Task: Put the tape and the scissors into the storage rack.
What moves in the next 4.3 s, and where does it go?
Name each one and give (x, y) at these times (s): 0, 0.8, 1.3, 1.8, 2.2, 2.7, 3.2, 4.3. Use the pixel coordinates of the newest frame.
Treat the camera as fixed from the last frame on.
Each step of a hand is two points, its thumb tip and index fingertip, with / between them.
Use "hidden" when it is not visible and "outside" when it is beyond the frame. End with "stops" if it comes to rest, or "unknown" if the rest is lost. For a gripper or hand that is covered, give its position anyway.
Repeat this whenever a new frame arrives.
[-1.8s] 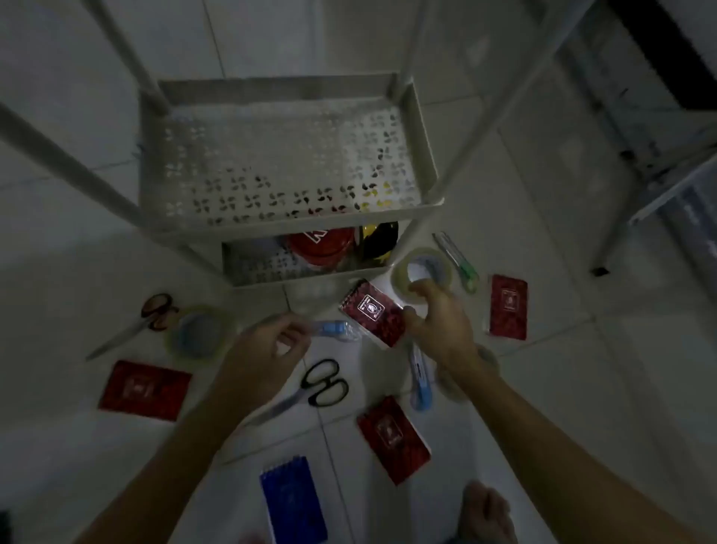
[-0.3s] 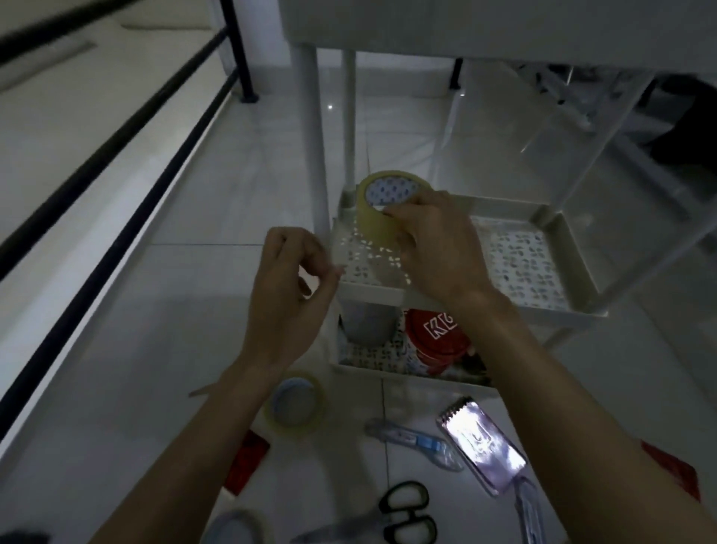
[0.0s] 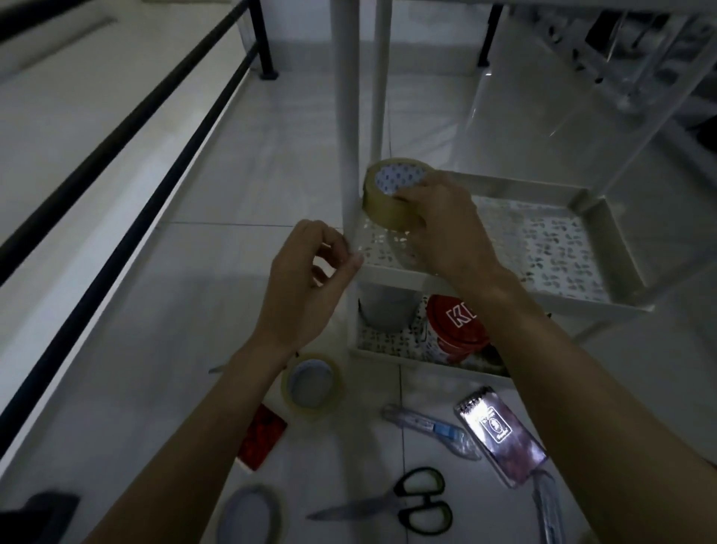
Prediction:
yellowish packing tape roll: (313, 384) (355, 385) (490, 258) (482, 201) (477, 218) stops
pale packing tape roll: (250, 517) (250, 517) (250, 517) (250, 517) (250, 517) (276, 512) (368, 504) (550, 450)
yellowish packing tape roll: outside outside outside outside outside outside outside (604, 533)
left hand: (355, 252)/(338, 259) (351, 402)/(354, 379) (431, 266)/(428, 245) (434, 281)/(442, 276) (402, 282)/(409, 278) (301, 528)/(291, 481) (390, 467)/(363, 444) (523, 471)/(506, 448)
right hand: (410, 222)/(399, 190) (407, 357)/(402, 331) (502, 291)/(512, 271) (490, 231)/(473, 213) (488, 244)/(487, 219) (355, 434)/(345, 426) (394, 511)/(383, 442) outside/(607, 528)

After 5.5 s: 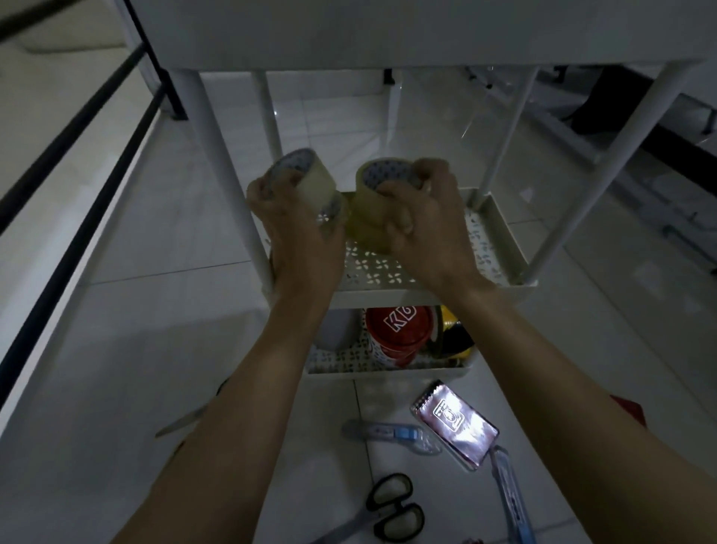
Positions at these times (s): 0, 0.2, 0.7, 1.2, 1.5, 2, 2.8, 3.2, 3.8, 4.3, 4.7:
pale packing tape roll: (303, 183) (310, 190) stops
green and black scissors: (372, 514) (372, 514) (372, 514) (372, 514) (372, 514) (372, 514) (385, 452) (411, 279) (368, 279) (353, 289) (353, 289)
orange and black scissors: (196, 414) (196, 414) (196, 414) (196, 414) (196, 414) (196, 414) (196, 414) (196, 414) (196, 414) (215, 403) (241, 402)
left hand: (336, 210)/(295, 172) (336, 212)/(300, 176) (346, 222)/(315, 188) (336, 221)/(314, 185) (347, 217)/(295, 169) (368, 471)/(372, 467) (374, 456)/(371, 456) (285, 284)/(278, 290) (274, 306)/(269, 314) (242, 403)/(221, 379) (242, 409)/(242, 388)
right hand: (391, 223)/(389, 184) (371, 225)/(417, 163) (372, 226)/(421, 163) (373, 225)/(420, 163) (372, 219)/(423, 161) (421, 426)/(416, 416) (391, 471)/(379, 433) (421, 287)/(416, 268) (377, 262)/(363, 255) (311, 368)/(305, 367) (314, 375)/(311, 376)

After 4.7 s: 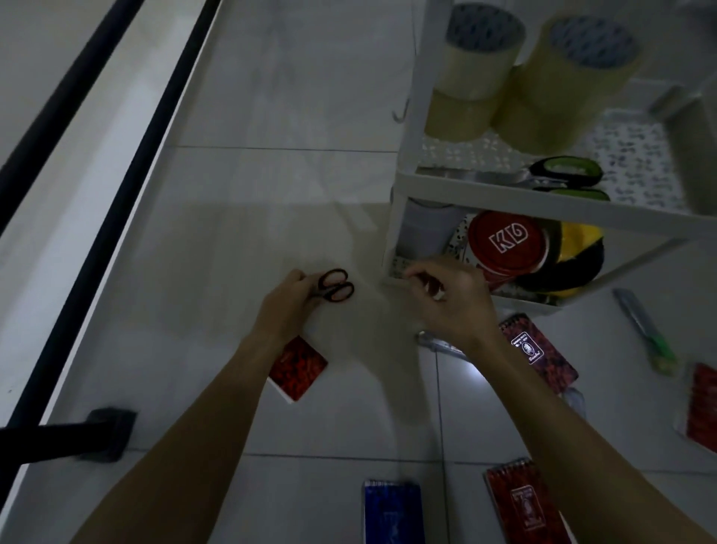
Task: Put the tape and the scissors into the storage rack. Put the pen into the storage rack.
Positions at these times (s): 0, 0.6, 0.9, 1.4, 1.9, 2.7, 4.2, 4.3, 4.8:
orange and black scissors: (320, 289) (489, 254) (550, 158) (525, 178) (517, 169) (495, 160) stops
blue pen-style cutter in wrapper: (441, 345) (441, 345) (441, 345) (441, 345) (441, 345) (441, 345) (466, 351) (472, 358) (532, 381)
blue pen-style cutter in wrapper: (574, 404) (574, 404) (574, 404) (574, 404) (574, 404) (574, 404) (574, 404) (642, 479) (668, 422)
left hand: (319, 297)/(320, 277) (468, 254)/(458, 236) (424, 136)/(391, 126) (438, 154)/(430, 142) (435, 146)/(412, 105) (432, 150)/(413, 106) (462, 364)/(465, 341) (467, 368)/(471, 350) (527, 381)/(539, 373)
right hand: (415, 276)/(408, 277) (470, 261)/(470, 233) (539, 172)/(537, 155) (540, 181)/(536, 177) (515, 179)/(528, 174) (497, 149)/(489, 148) (551, 379)/(547, 369) (566, 387)/(568, 379) (586, 413)/(585, 395)

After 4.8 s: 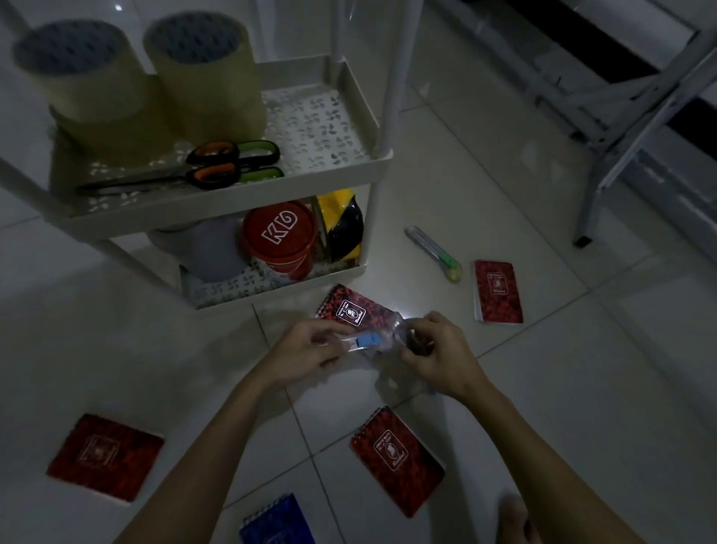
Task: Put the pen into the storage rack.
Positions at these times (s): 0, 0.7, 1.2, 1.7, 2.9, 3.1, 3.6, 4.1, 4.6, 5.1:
blue pen-style cutter in wrapper: (361, 341) (350, 309) (313, 132) (299, 86) (298, 96) (300, 96) (346, 121) stops
blue pen-style cutter in wrapper: (410, 335) (366, 317) (299, 134) (276, 80) (288, 101) (290, 99) (322, 125) stops
green pen-style cutter in wrapper: (434, 252) (434, 252) (434, 252) (434, 252) (434, 252) (434, 252) (434, 252) (430, 242) (416, 272) (337, 184)
left hand: (347, 345)/(354, 333) (328, 294)/(323, 285) (211, 138)/(218, 147) (222, 158)/(225, 159) (222, 158)/(225, 161) (224, 159)/(228, 163) (359, 267)/(358, 269) (370, 294)/(373, 291) (359, 281)/(366, 277) (214, 100)/(188, 54)
right hand: (397, 348)/(396, 332) (357, 333)/(342, 291) (324, 169)/(331, 136) (321, 116)/(328, 78) (322, 124)/(314, 105) (326, 119)/(315, 106) (409, 238)/(409, 242) (443, 280)/(437, 262) (412, 289)/(430, 284) (341, 225)/(348, 206)

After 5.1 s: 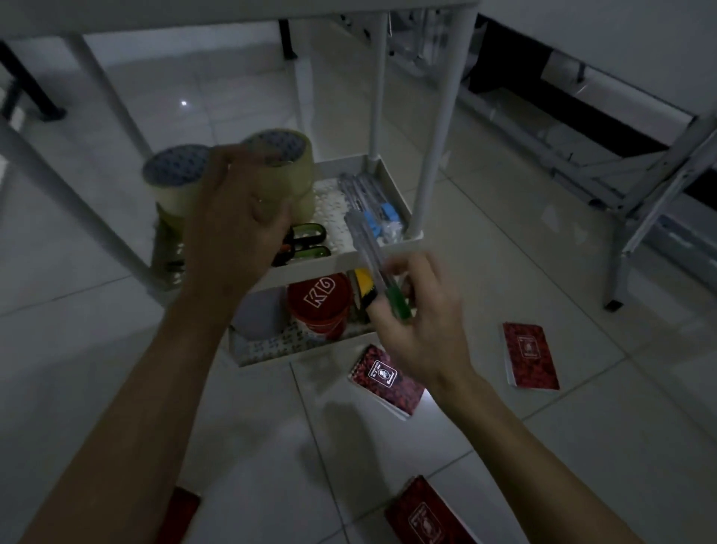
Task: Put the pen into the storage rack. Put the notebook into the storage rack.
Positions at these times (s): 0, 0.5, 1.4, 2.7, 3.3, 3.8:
green pen-style cutter in wrapper: (379, 265) (328, 197) (338, 216) stops
large red spiral notebook: (427, 514) (427, 514) (427, 514) outside outside (267, 525)
left hand: (283, 200)/(266, 169) (286, 216)/(278, 177) (325, 339)/(327, 333) outside outside (250, 521)/(242, 509)
right hand: (380, 297)/(386, 281) (324, 202)/(335, 190) (348, 297)/(340, 297) outside outside (269, 522)/(270, 482)

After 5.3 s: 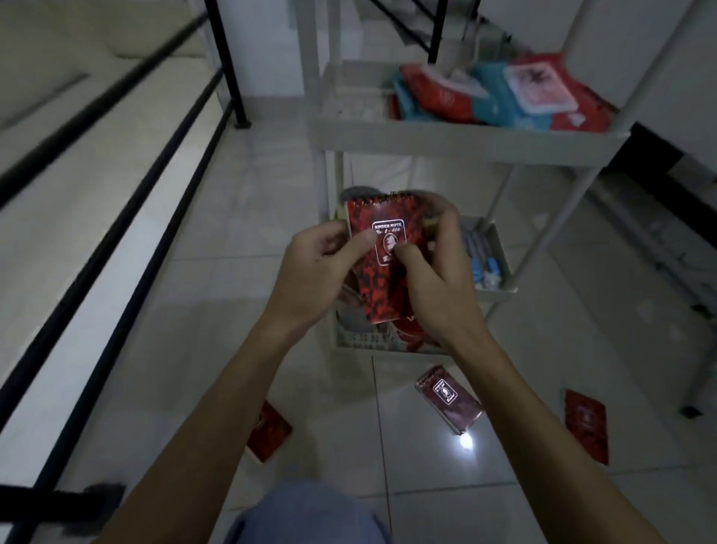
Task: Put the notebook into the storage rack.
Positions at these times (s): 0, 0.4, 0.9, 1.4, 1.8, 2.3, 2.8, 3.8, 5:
large red spiral notebook: (388, 256) (408, 76) (356, 88) (348, 90) (349, 91) (359, 105) (359, 105) hidden hidden
small red spiral notebook: (268, 432) (268, 432) (268, 432) (268, 432) (268, 432) (268, 432) (268, 432) (296, 409) (382, 411)
small red spiral notebook: (450, 398) (450, 398) (450, 398) (450, 398) (450, 398) (450, 398) (450, 398) (450, 398) (426, 390)
left hand: (367, 232)/(373, 239) (309, 76)/(298, 83) (324, 96)/(320, 88) (327, 112)/(323, 101) (329, 109)/(325, 101) (324, 114)/(299, 93) (279, 377)/(280, 373) (284, 404)/(271, 397) (381, 394)/(374, 391)
right hand: (404, 236)/(413, 199) (441, 75)/(435, 32) (365, 54)/(366, 72) (355, 53)/(369, 54) (373, 63)/(376, 61) (367, 61)/(379, 66) (299, 338)/(304, 346) (305, 403)/(305, 396) (440, 407)/(442, 387)

